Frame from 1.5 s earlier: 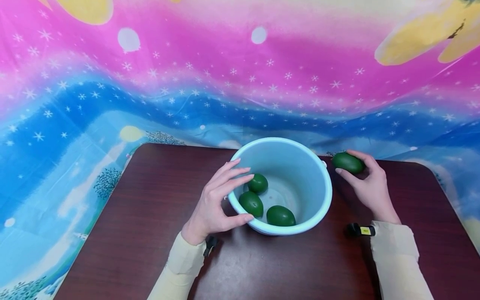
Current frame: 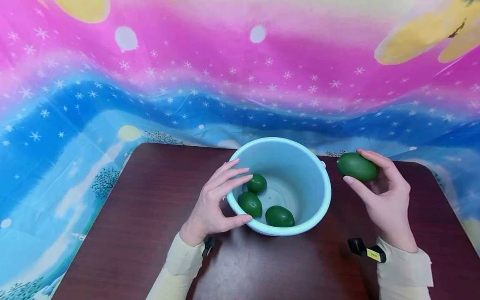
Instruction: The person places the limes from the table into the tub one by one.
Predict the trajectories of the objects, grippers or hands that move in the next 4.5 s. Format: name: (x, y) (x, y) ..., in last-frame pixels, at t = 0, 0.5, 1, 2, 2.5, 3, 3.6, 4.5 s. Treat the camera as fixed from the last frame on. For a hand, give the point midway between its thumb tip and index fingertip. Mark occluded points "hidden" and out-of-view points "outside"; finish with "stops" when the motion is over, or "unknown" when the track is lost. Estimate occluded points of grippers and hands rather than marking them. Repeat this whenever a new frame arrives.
green lime: (357, 167) (357, 169) (350, 171) (349, 170) (350, 170) (348, 174) (342, 176) (326, 177)
right hand: (359, 167) (357, 168) (351, 170) (350, 170) (352, 170) (349, 172) (343, 174) (328, 176)

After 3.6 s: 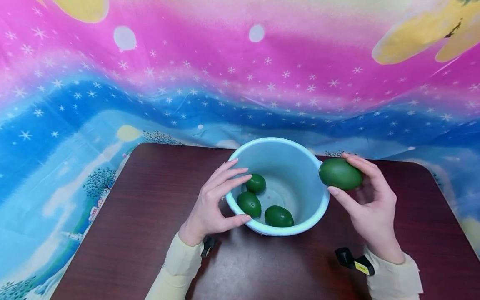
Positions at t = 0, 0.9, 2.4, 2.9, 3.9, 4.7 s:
green lime: (341, 174) (325, 176) (284, 189) stops
right hand: (342, 173) (327, 175) (319, 179) (317, 179) (315, 180) (317, 183)

